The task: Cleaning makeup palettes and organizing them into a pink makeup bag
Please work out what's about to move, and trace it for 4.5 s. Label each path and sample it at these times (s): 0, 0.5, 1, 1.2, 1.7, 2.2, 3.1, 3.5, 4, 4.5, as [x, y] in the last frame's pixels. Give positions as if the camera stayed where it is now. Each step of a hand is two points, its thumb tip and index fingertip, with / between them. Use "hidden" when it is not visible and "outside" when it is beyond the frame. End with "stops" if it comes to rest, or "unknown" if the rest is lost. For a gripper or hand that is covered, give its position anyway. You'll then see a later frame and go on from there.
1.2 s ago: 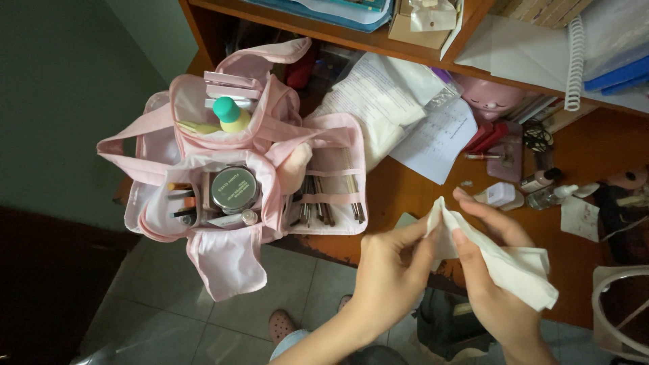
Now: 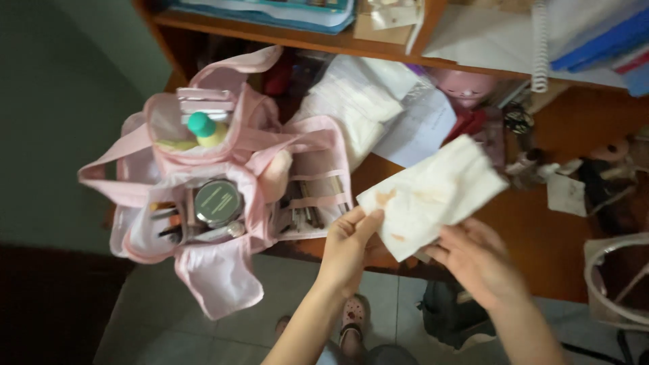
stained white tissue: [433, 198] [498, 240] [519, 231] [522, 232] [513, 222] stops
metal mixing palette with thumb hole: [407, 228] [407, 228] [421, 233] [417, 234] [410, 240] [404, 223] [352, 224] [295, 242] [200, 254] [176, 179]
left hand: [381, 214]/[393, 212] [410, 246]/[413, 236] [401, 227]/[395, 216] [393, 227]/[380, 211] [387, 232]/[379, 232] [370, 232]/[372, 234] [297, 255]/[305, 252] [254, 270]/[260, 268] [168, 254]/[166, 249] [150, 173]/[147, 145]
right hand: [449, 228]/[435, 218] [515, 252]/[512, 248] [541, 239]/[562, 238] [549, 234]/[575, 231] [526, 228]/[532, 217] [441, 234]/[456, 208] [322, 241]/[293, 201] [349, 188]/[344, 163] [209, 248]/[213, 231] [203, 172]/[204, 168]

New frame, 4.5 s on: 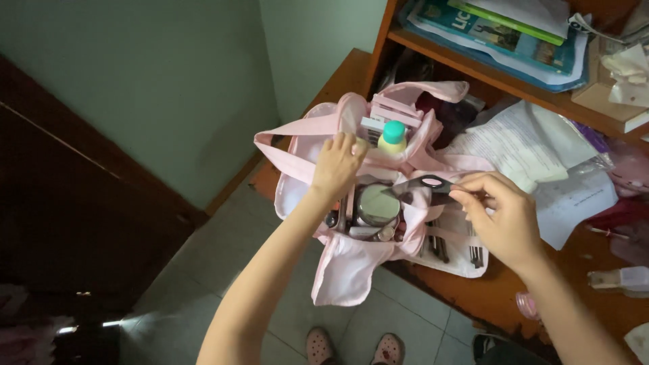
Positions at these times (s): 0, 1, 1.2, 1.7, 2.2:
metal mixing palette with thumb hole: [418, 189] [385, 170] [381, 176] [382, 172] [387, 171]
left hand: [351, 168]/[362, 145] [358, 144]/[363, 134] [353, 154]/[365, 135] [353, 193]/[351, 195] [351, 190]/[356, 179]
right hand: [457, 194]/[459, 191] [417, 175]/[422, 177] [406, 183]/[414, 183] [415, 176]/[421, 180] [421, 180]/[429, 182]

